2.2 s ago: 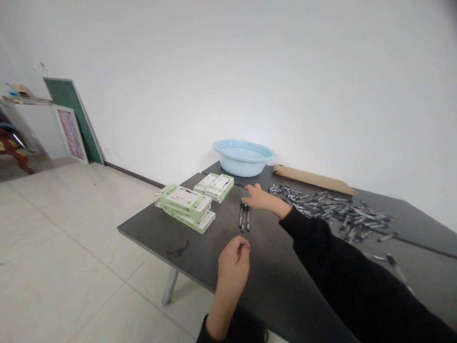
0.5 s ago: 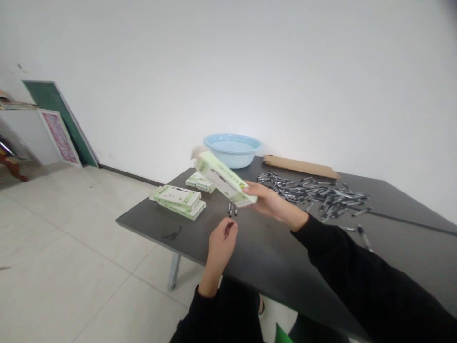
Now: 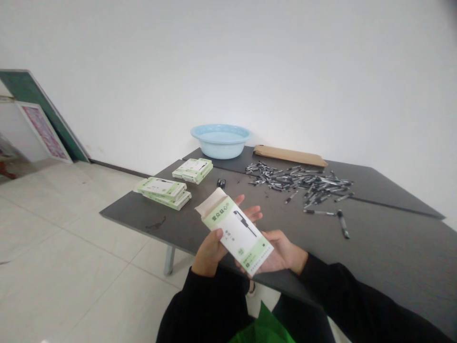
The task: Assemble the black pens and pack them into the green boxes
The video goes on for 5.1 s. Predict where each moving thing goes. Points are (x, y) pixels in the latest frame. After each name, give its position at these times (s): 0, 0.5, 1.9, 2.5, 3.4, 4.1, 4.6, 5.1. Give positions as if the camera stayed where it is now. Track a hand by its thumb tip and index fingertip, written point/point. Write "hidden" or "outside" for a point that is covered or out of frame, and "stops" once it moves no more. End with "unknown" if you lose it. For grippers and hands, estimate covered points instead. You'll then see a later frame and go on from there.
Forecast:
green and white pen box: (238, 233) (229, 211) (258, 230) (263, 231) (263, 231) (241, 233) (197, 230) (225, 220)
black capped pen: (218, 185) (218, 185) (218, 185) (218, 185) (218, 185) (218, 185) (233, 192) (247, 199)
black capped pen: (221, 185) (221, 185) (221, 185) (221, 185) (221, 185) (221, 185) (235, 192) (249, 198)
black capped pen: (224, 185) (224, 185) (224, 185) (224, 185) (224, 185) (224, 185) (238, 191) (251, 198)
left hand: (225, 228)/(245, 202) (241, 221)/(237, 212) (269, 250)/(265, 225) (264, 231)/(248, 201) (243, 213)/(253, 214) (245, 230)/(229, 208) (207, 225)/(181, 207) (232, 219)/(206, 193)
right hand: (260, 235)/(235, 251) (256, 226)/(251, 221) (257, 207)/(250, 204) (264, 212)/(265, 225) (278, 208)/(258, 212) (249, 203)/(239, 206) (212, 186)/(220, 179) (246, 210)/(243, 199)

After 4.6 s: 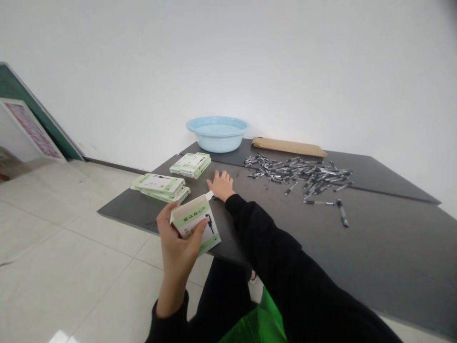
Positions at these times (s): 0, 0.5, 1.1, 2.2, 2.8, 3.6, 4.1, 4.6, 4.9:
green and white pen box: (197, 225) (225, 214) (261, 210) (250, 217) (250, 213) (250, 214) (246, 216) (250, 212) (250, 212)
black capped pen: (234, 189) (247, 192) (276, 209) (278, 177) hidden hidden hidden hidden hidden
black capped pen: (237, 189) (249, 191) (277, 207) hidden (282, 224) (293, 172) (251, 189) hidden hidden
black capped pen: (240, 188) (251, 190) (280, 206) hidden hidden hidden hidden (287, 214) (295, 220)
left hand: (207, 220)/(179, 202) (232, 213)/(205, 188) (262, 216)/(253, 201) (259, 220)/(248, 204) (254, 216)/(244, 205) (256, 217)/(243, 203) (255, 216)/(246, 205) (255, 216)/(243, 201) (255, 217)/(244, 201)
right hand: (211, 180)/(219, 173) (246, 203)/(242, 192) (277, 214)/(280, 214) (270, 191)/(264, 188) (278, 205)/(279, 200) (287, 179)/(281, 187) (248, 197)/(251, 199) (287, 213)/(294, 211) (289, 211)/(294, 220)

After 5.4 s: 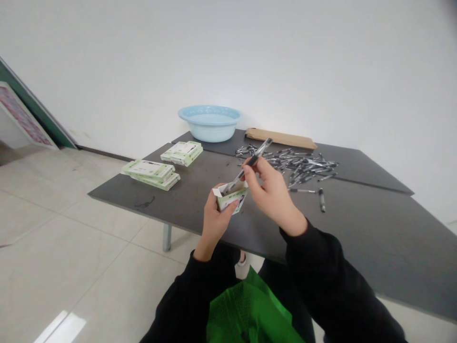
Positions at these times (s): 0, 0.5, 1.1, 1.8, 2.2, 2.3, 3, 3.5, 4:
green and white pen box: (230, 198) (230, 197) (235, 200) (237, 202) (236, 203) (236, 203) (202, 190) (186, 191) (185, 181)
left hand: (237, 201)/(228, 187) (236, 201)/(219, 180) (227, 197)/(231, 192) (229, 194)/(225, 182) (230, 198)/(226, 181) (230, 200)/(229, 184) (204, 174)/(204, 164) (217, 189)/(213, 180) (224, 184)/(216, 175)
right hand: (245, 169)/(242, 174) (248, 187)/(248, 167) (250, 191)/(238, 187) (247, 188)/(239, 187) (248, 193)/(236, 192) (249, 194)/(237, 193) (263, 209)/(257, 199) (266, 216)/(257, 215) (268, 219)/(259, 217)

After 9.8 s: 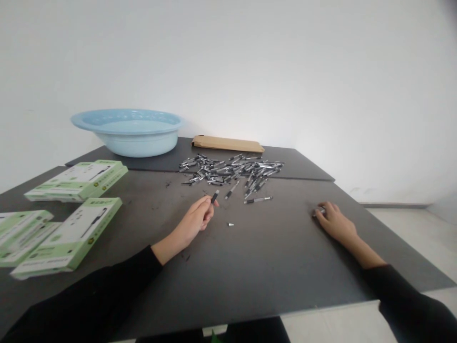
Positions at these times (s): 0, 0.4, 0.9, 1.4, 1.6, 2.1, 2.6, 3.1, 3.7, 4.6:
clear pen with black grip: (318, 212) (294, 200) (277, 196) hidden hidden hidden hidden (274, 191) stops
clear pen barrel with black grip: (214, 199) (228, 195) (238, 202) (244, 209) (247, 210) (246, 212) (246, 212) (211, 192) (224, 197) (229, 206)
thin pen ink refill: hidden hidden hidden (286, 185) (280, 189) (283, 190) (267, 194) hidden hidden hidden
small silver pen tip: (231, 225) (231, 225) (231, 225) (231, 225) (231, 225) (231, 225) (231, 225) (231, 225) (236, 214) (240, 203)
left hand: (214, 199)/(217, 205) (228, 196)/(233, 203) (237, 205)/(241, 211) (242, 210)/(246, 218) (245, 212)/(248, 220) (245, 213)/(249, 221) (245, 212)/(245, 221) (216, 189)/(220, 194) (223, 198)/(226, 206) (228, 208)/(230, 216)
right hand: (317, 208)/(320, 207) (295, 202)/(292, 202) (277, 190)/(273, 189) (288, 158)/(288, 182) (281, 162)/(281, 185) (285, 163)/(285, 185) (262, 178)/(265, 192) (238, 217)/(234, 213) (237, 215)/(235, 216) (240, 204)/(239, 204)

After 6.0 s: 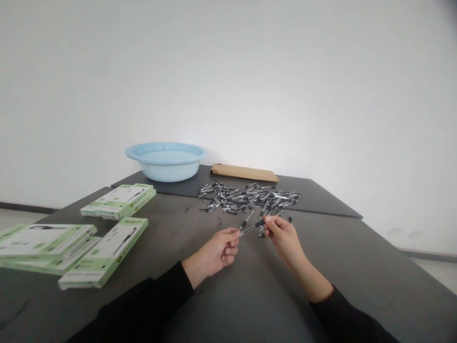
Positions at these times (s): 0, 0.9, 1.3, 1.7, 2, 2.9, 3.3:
clear pen barrel with black grip: (253, 228) (252, 226) (251, 238) (254, 235) (251, 235) (216, 207) (218, 211)
left hand: (241, 234)/(239, 235) (243, 232)/(242, 234) (247, 241)/(254, 251) (252, 240)/(254, 250) (250, 238)/(250, 249) (218, 209)/(220, 215) (216, 210)/(219, 215)
right hand: (266, 217)/(263, 224) (266, 218)/(261, 219) (266, 221)/(263, 224) (261, 224)/(260, 228) (259, 224)/(257, 228) (233, 215)/(233, 213) (240, 207)/(237, 205)

